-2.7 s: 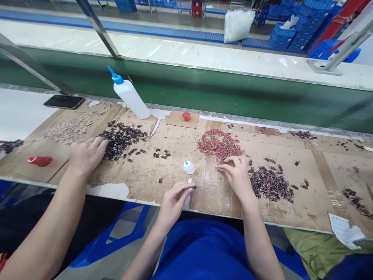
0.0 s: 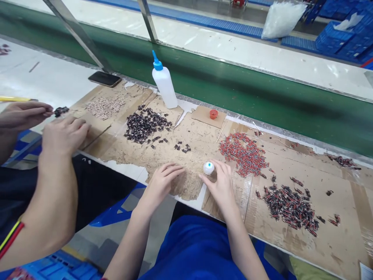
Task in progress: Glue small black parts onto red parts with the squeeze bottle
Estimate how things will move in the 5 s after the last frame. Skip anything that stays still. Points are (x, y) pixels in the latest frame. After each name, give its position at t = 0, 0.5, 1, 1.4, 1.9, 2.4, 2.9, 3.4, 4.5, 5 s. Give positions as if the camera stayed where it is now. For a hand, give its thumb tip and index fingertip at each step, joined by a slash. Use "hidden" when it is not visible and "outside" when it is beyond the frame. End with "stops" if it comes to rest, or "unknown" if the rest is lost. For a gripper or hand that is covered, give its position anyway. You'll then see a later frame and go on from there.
small glue squeeze bottle: (209, 168) (235, 187) (250, 195) (244, 193) (246, 193) (246, 193) (219, 177) (225, 183) stops
small black part: hidden (209, 183) (221, 186) (221, 185) (222, 186) (221, 185) (203, 184) (202, 184) (231, 196) (233, 201)
left hand: (165, 178)/(185, 171) (206, 182)/(211, 180) (219, 186)/(222, 182) (219, 185)/(222, 181) (219, 186)/(222, 182) (219, 186)/(223, 182) (200, 183)/(206, 184) (198, 185)/(204, 184) (229, 201)/(236, 200) (231, 203)/(236, 204)
right hand: (201, 173)/(207, 162) (229, 192)/(233, 183) (248, 193)/(244, 193) (241, 189)/(239, 191) (244, 189)/(241, 191) (246, 189)/(243, 192) (213, 181)/(226, 181) (239, 169)/(238, 169) (235, 200)/(232, 198) (240, 206)/(236, 204)

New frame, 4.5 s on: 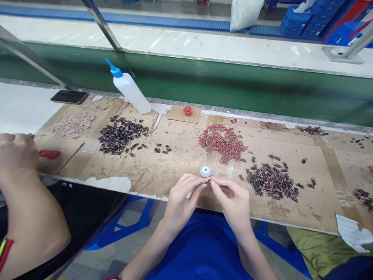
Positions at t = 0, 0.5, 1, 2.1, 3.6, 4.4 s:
small glue squeeze bottle: (205, 172) (205, 172) (205, 172) (235, 177) (229, 175) (219, 173)
left hand: (206, 185)/(212, 182) (208, 186)/(213, 186) (188, 167)/(191, 161) (191, 164)/(195, 161) (200, 180)/(202, 180) (198, 176)/(202, 176)
right hand: (212, 183)/(208, 181) (216, 186)/(211, 185) (271, 177)/(275, 172) (230, 182)/(237, 174) (226, 171)/(226, 175) (214, 171)/(215, 175)

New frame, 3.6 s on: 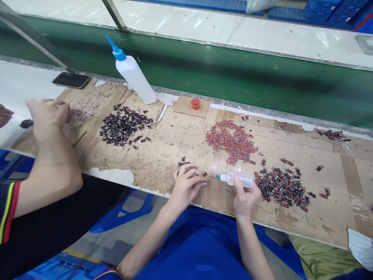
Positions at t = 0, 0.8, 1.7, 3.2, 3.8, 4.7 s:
small glue squeeze bottle: (238, 180) (227, 177) (235, 174) (205, 170) stops
small black part: (205, 174) (206, 176) (205, 176) (214, 182) (220, 188) (227, 191)
left hand: (205, 180)/(207, 180) (203, 176)/(207, 175) (201, 175)/(205, 175) (210, 184)/(215, 179) (216, 188)/(224, 188) (224, 195)/(230, 192)
right hand: (235, 175)/(234, 178) (222, 174)/(222, 177) (231, 172)/(235, 172) (226, 188)/(227, 184) (223, 190)/(220, 186) (230, 194)/(228, 191)

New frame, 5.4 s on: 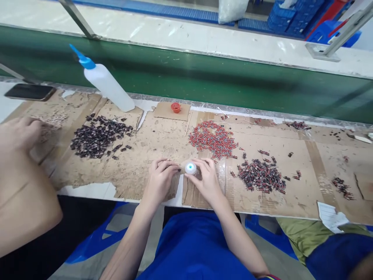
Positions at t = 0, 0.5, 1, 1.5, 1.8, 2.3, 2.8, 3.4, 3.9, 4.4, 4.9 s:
small glue squeeze bottle: (191, 168) (226, 176) (219, 177) (220, 177) (218, 177) (210, 169) (191, 171) stops
small black part: (179, 170) (197, 178) (198, 176) (198, 176) (198, 176) (191, 178) (182, 182) (197, 184) (201, 186) (203, 188) hidden
small red part: hidden hidden hidden hidden hidden hidden (209, 159) (207, 181) (204, 184) (205, 187) hidden
left hand: (177, 168)/(180, 170) (196, 179)/(200, 177) (195, 177)/(198, 177) (195, 177)/(198, 178) (195, 176)/(198, 177) (187, 177)/(191, 178) (177, 184)/(183, 182) (194, 189)/(199, 183) (198, 191)/(204, 187) (203, 189)/(205, 188) (167, 177)/(169, 174)
right hand: (185, 175)/(188, 164) (223, 178)/(222, 174) (217, 174)/(216, 178) (218, 173)/(217, 178) (216, 174)/(215, 180) (205, 173)/(214, 168) (216, 165)/(212, 159) (209, 183)/(203, 178) (204, 189)/(200, 186) (207, 190)/(202, 190) (231, 174)/(236, 167)

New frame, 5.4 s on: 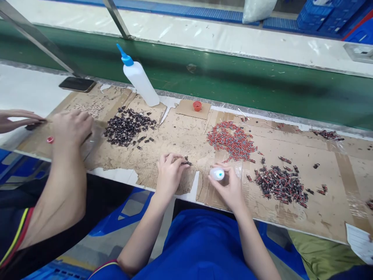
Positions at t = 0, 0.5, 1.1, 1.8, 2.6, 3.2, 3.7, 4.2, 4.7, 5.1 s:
small glue squeeze bottle: (217, 174) (245, 175) (234, 175) (234, 175) (235, 175) (215, 174) (195, 157) stops
small black part: (189, 163) (212, 174) (211, 177) (211, 177) (211, 177) (195, 175) (194, 177) (199, 175) (214, 174) (216, 175)
small red part: hidden hidden hidden hidden hidden hidden hidden (226, 164) (217, 170) (218, 173)
left hand: (187, 162)/(187, 163) (210, 176)/(209, 178) (208, 177)/(209, 177) (207, 176)/(209, 179) (208, 176)/(209, 179) (190, 178)/(194, 177) (190, 179)/(194, 178) (198, 177)/(200, 175) (210, 175)/(216, 174) (214, 176)/(218, 176)
right hand: (209, 177)/(216, 172) (251, 172)/(244, 174) (234, 172)/(229, 176) (234, 171)/(231, 176) (234, 171)/(232, 176) (209, 178)/(217, 169) (220, 167)/(216, 161) (227, 158)/(226, 163) (217, 174)/(215, 171) (217, 176)/(215, 174)

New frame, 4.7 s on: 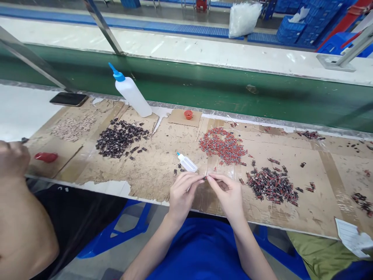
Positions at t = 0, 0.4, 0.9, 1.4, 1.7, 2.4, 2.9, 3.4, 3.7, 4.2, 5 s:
small glue squeeze bottle: (187, 163) (187, 163) (187, 163) (187, 163) (186, 162) (228, 175) (220, 177) (220, 176) (218, 177) (224, 171) (196, 172)
small black part: (205, 178) (206, 179) (213, 183) hidden hidden hidden hidden hidden hidden hidden hidden
small red part: (207, 174) (209, 177) (215, 182) hidden hidden hidden hidden hidden hidden hidden hidden
small black part: hidden hidden hidden hidden (179, 164) (200, 179) (201, 180) (200, 180) (200, 180) (200, 180) (196, 180)
left hand: (201, 179)/(206, 178) (205, 180)/(209, 180) (213, 185)/(211, 178) (179, 171)/(182, 167) (180, 169)/(184, 170) (198, 179)/(200, 179) (197, 180)/(199, 178) (198, 180)/(199, 178) (198, 179)/(199, 179) (198, 179)/(200, 179) (194, 182)/(198, 179)
right hand: (208, 178)/(206, 176) (208, 179)/(206, 178) (216, 185)/(217, 180) (254, 172)/(256, 166) (185, 167)/(191, 156) (226, 172)/(227, 176) (218, 175)/(218, 177) (219, 174)/(218, 177) (217, 174)/(216, 177) (222, 171)/(223, 169) (211, 172)/(206, 173)

